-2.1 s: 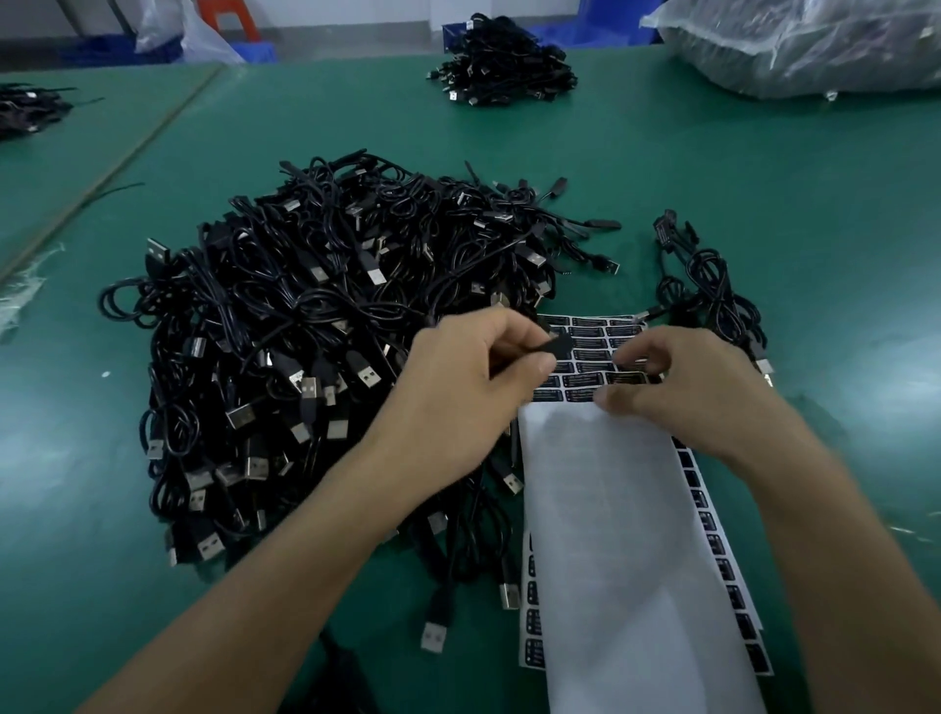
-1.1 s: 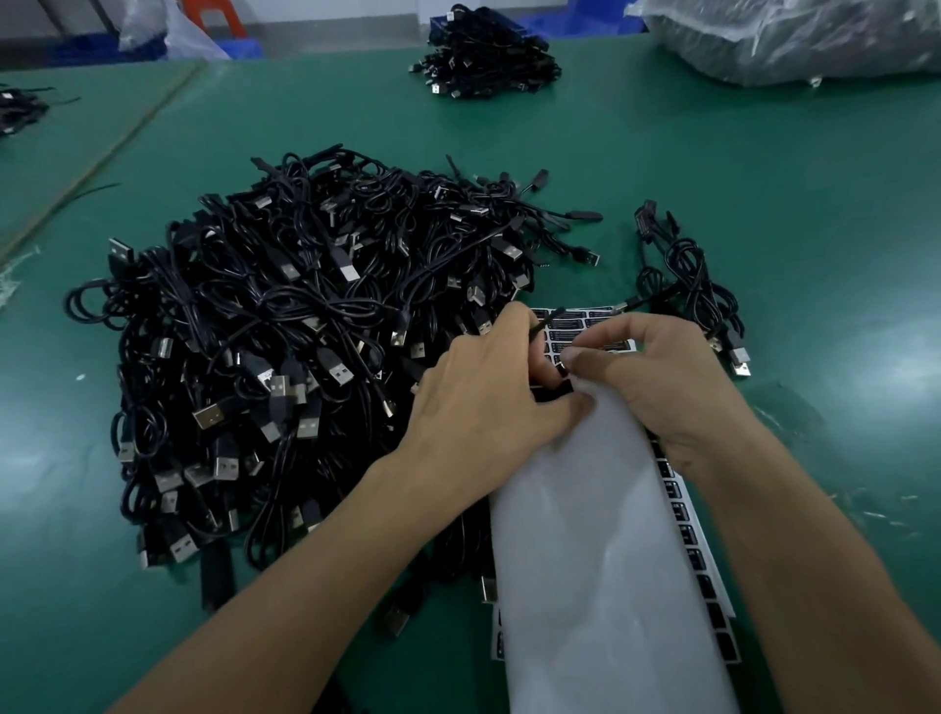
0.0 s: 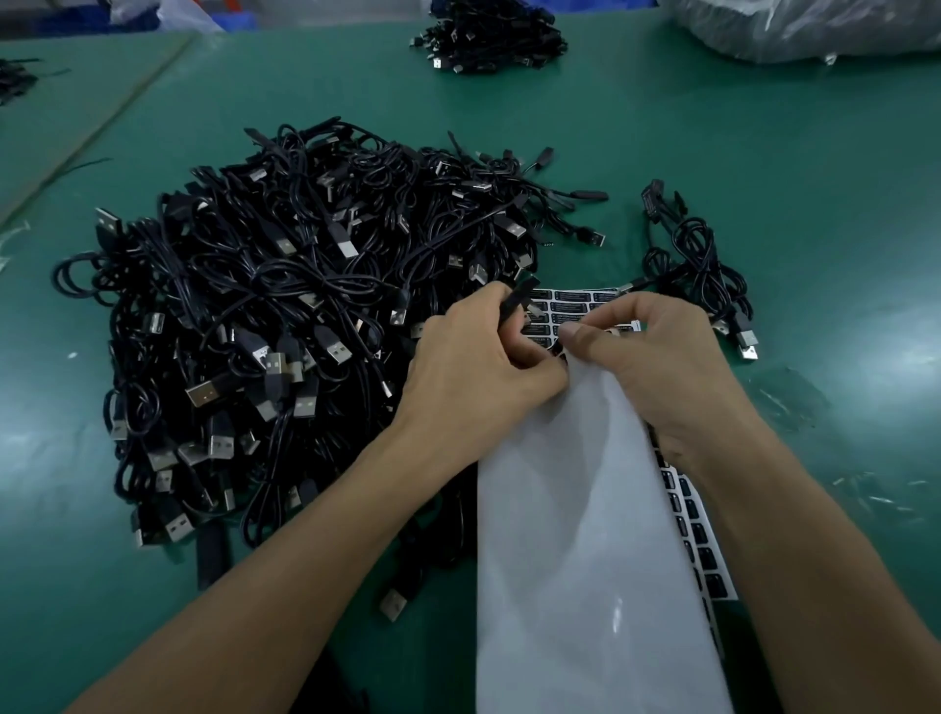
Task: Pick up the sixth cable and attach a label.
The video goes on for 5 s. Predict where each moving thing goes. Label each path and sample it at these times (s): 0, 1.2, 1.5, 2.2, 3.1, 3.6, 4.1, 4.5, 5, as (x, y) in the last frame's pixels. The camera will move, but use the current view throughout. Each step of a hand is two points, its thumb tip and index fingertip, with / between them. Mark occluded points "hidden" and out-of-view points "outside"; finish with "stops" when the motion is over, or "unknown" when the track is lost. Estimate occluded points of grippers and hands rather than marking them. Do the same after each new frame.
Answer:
black coiled USB cable: (441, 518) (443, 469) (431, 445) (456, 474) (451, 477) (448, 483) (447, 510) stops
white backing sheet with black labels: (588, 523) (598, 528) (617, 524) (599, 534) stops
small black printed label: (556, 350) (525, 313) (497, 289) (550, 349) (532, 333) (547, 324) (536, 297) (523, 313) (525, 316)
left hand: (551, 362)/(502, 346) (500, 302)/(442, 290) (472, 276)/(406, 272) (526, 333)/(487, 311) (443, 257)/(470, 296) (473, 284)/(525, 310) (510, 330)/(509, 338) (519, 345)/(539, 333) (524, 350)/(539, 338)
right hand: (550, 326)/(575, 331) (574, 336)/(596, 342) (588, 326)/(611, 325) (579, 311)/(584, 317) (539, 331)/(531, 341) (547, 326)/(564, 351) (535, 307)/(533, 317) (527, 314)/(521, 332) (530, 308)/(529, 324)

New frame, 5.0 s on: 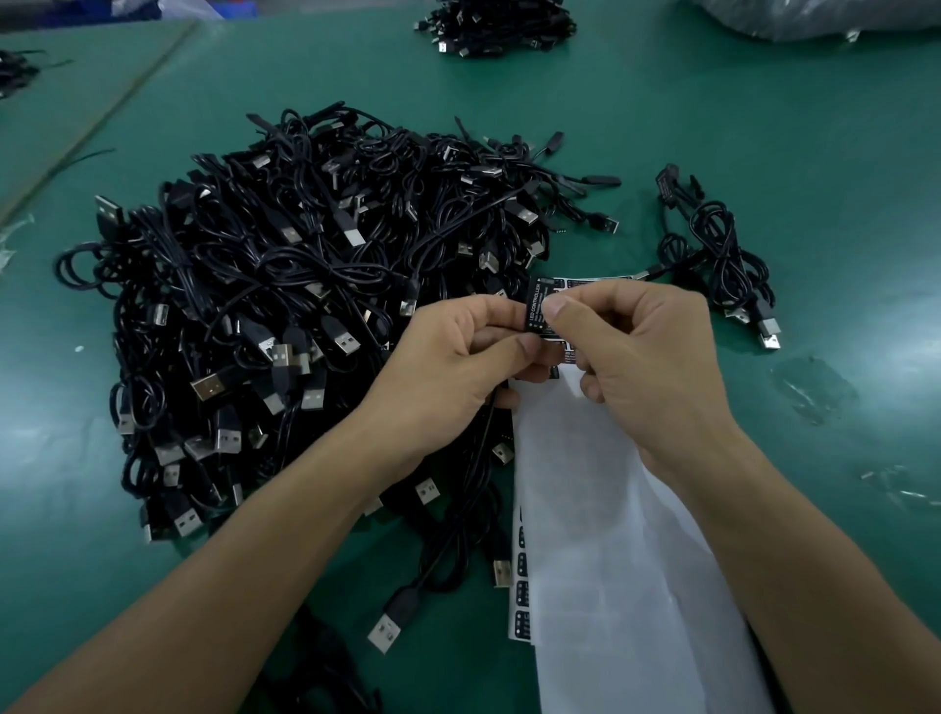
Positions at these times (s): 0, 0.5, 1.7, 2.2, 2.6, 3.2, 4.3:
black coiled USB cable: (465, 504) (464, 506) (463, 513) (461, 516) stops

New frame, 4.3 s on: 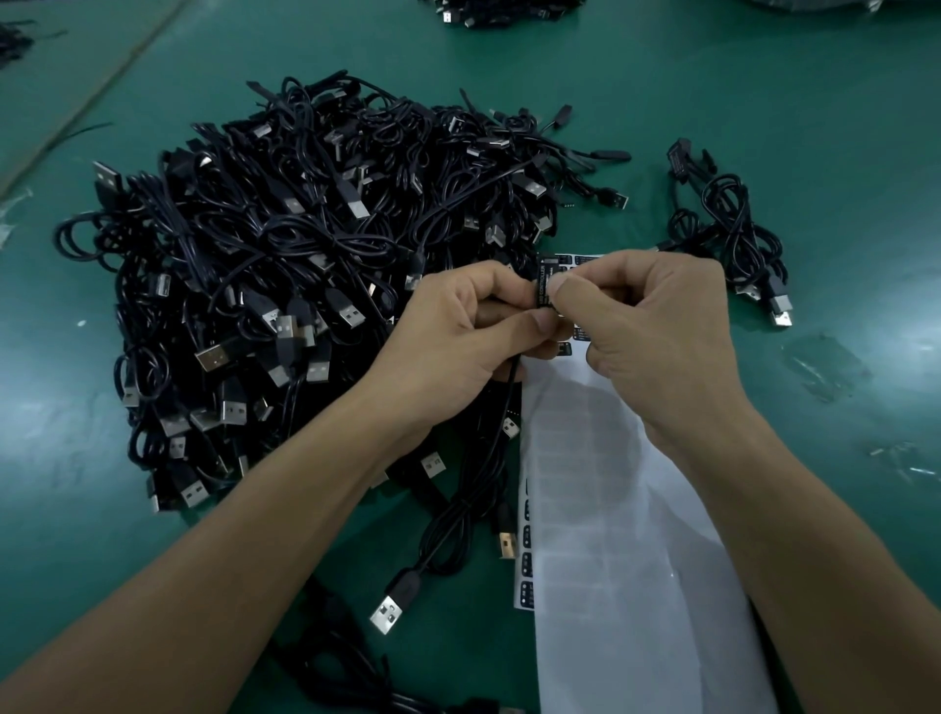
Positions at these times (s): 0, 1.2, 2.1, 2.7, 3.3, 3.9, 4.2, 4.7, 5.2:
black coiled USB cable: (463, 493) (463, 493) (463, 491) (461, 491) (456, 495) (456, 479) (461, 448) (552, 353) (730, 215)
small black printed label: (545, 286) (544, 283) (546, 278) (547, 274) (550, 289) (530, 262) (470, 212) hidden hidden
left hand: (562, 316)/(553, 310) (545, 322)/(547, 322) (547, 314)/(545, 319) (536, 314)/(551, 314) (552, 317)/(539, 333) (527, 279)/(534, 301) (486, 228)/(482, 267) (331, 137)/(444, 189) (372, 174)/(431, 209)
right hand: (548, 278)/(551, 296) (541, 284)/(550, 296) (537, 277)/(550, 292) (522, 289)/(545, 279) (589, 240)/(572, 320) (585, 228)/(532, 295) (435, 383)/(456, 382) (528, 274)/(517, 276) (737, 162)/(730, 179)

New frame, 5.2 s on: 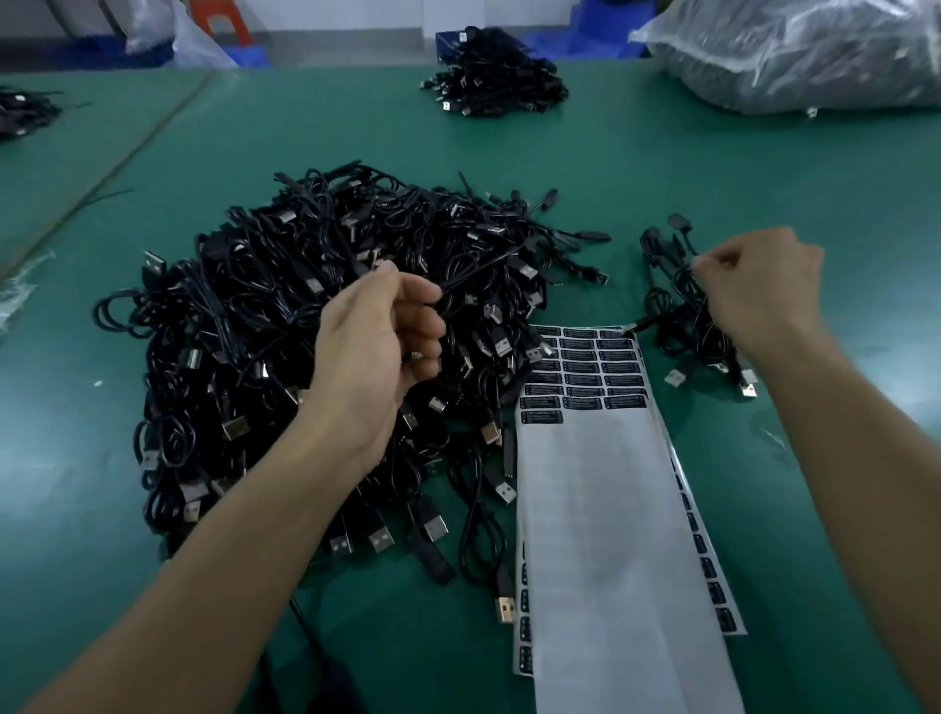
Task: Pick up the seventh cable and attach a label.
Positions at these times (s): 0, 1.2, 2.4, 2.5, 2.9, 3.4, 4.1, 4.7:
black coiled USB cable: hidden (526, 217) (461, 454) (459, 471) (482, 522) stops
left hand: (389, 266)/(441, 299) (376, 256)/(423, 308) (466, 308)/(467, 351) (485, 314)/(472, 362) (579, 430)/(547, 388) (577, 428)/(527, 398) (580, 422)/(511, 397) (590, 402)/(509, 394)
right hand: (701, 253)/(697, 266) (561, 195)/(555, 165) (606, 363)/(596, 360) (595, 369)/(590, 369) (594, 416)/(626, 358) (582, 414)/(629, 375) (586, 390)/(599, 385) (568, 387)/(579, 365)

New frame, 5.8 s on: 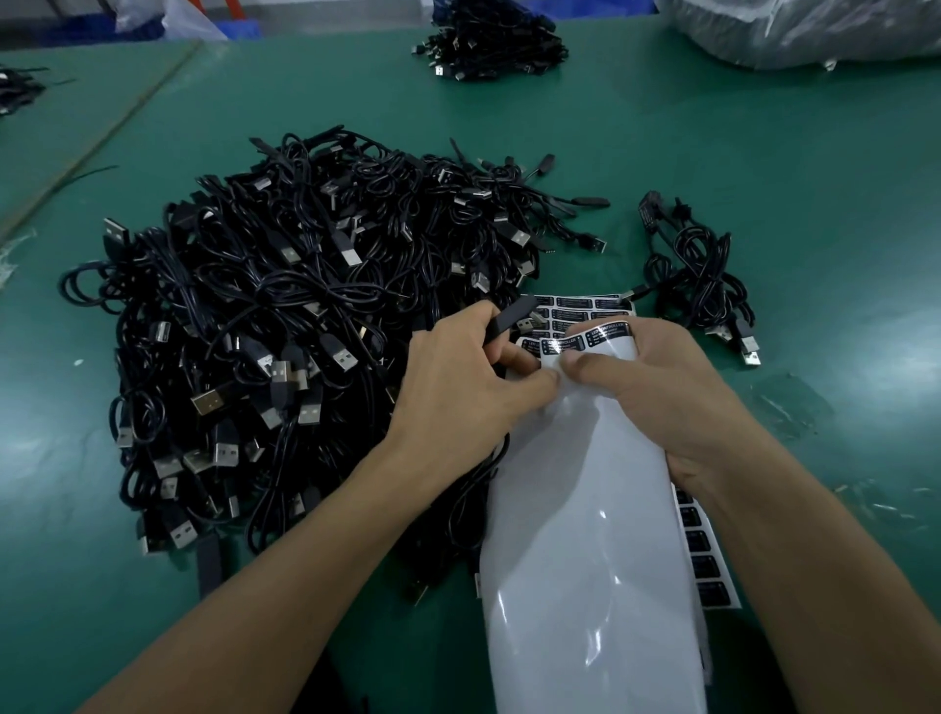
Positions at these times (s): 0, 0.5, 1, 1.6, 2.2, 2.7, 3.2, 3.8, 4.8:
black coiled USB cable: (463, 498) (462, 480) (461, 445) (462, 466) (463, 467) (464, 464) (472, 464) (470, 481) (476, 500)
white backing sheet with black labels: (588, 518) (584, 521) (618, 529) (598, 537) stops
small black printed label: (526, 368) (532, 358) (537, 348) (532, 352) (535, 345) (563, 308) (551, 295) (535, 306) (518, 335)
left hand: (556, 378)/(486, 365) (541, 365)/(478, 350) (510, 339)/(455, 328) (510, 343)/(459, 335) (524, 332)/(469, 336) (495, 296)/(528, 317) (523, 303)/(541, 328) (505, 336)/(509, 338) (508, 374)/(507, 364)
right hand: (560, 361)/(566, 360) (567, 358)/(569, 359) (565, 360)/(584, 326) (529, 369)/(548, 356) (540, 350)/(542, 351) (563, 309)/(593, 330) (565, 302)/(547, 301) (544, 314)/(535, 315) (516, 334)/(509, 350)

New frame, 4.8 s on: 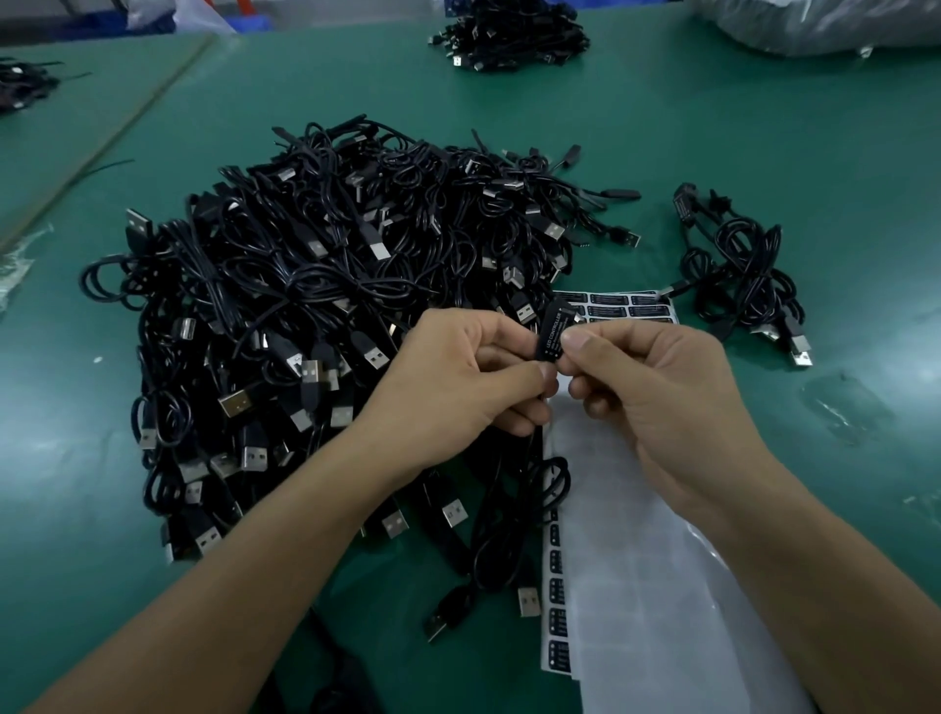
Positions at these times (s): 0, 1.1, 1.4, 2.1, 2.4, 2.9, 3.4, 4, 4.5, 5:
left hand: (548, 374)/(546, 364) (555, 378)/(549, 371) (558, 380)/(550, 373) (561, 384)/(552, 372) (561, 385)/(551, 370) (552, 368)/(553, 372) (536, 372)/(549, 374) (534, 366)/(544, 374) (555, 365)/(555, 381) (550, 338)/(541, 383)
right hand: (558, 332)/(554, 349) (553, 331)/(554, 352) (554, 332)/(552, 354) (556, 333)/(552, 351) (554, 334)/(552, 351) (559, 336)/(551, 343) (547, 342)/(550, 357) (546, 326)/(581, 356) (543, 333)/(558, 348) (567, 312)/(553, 364)

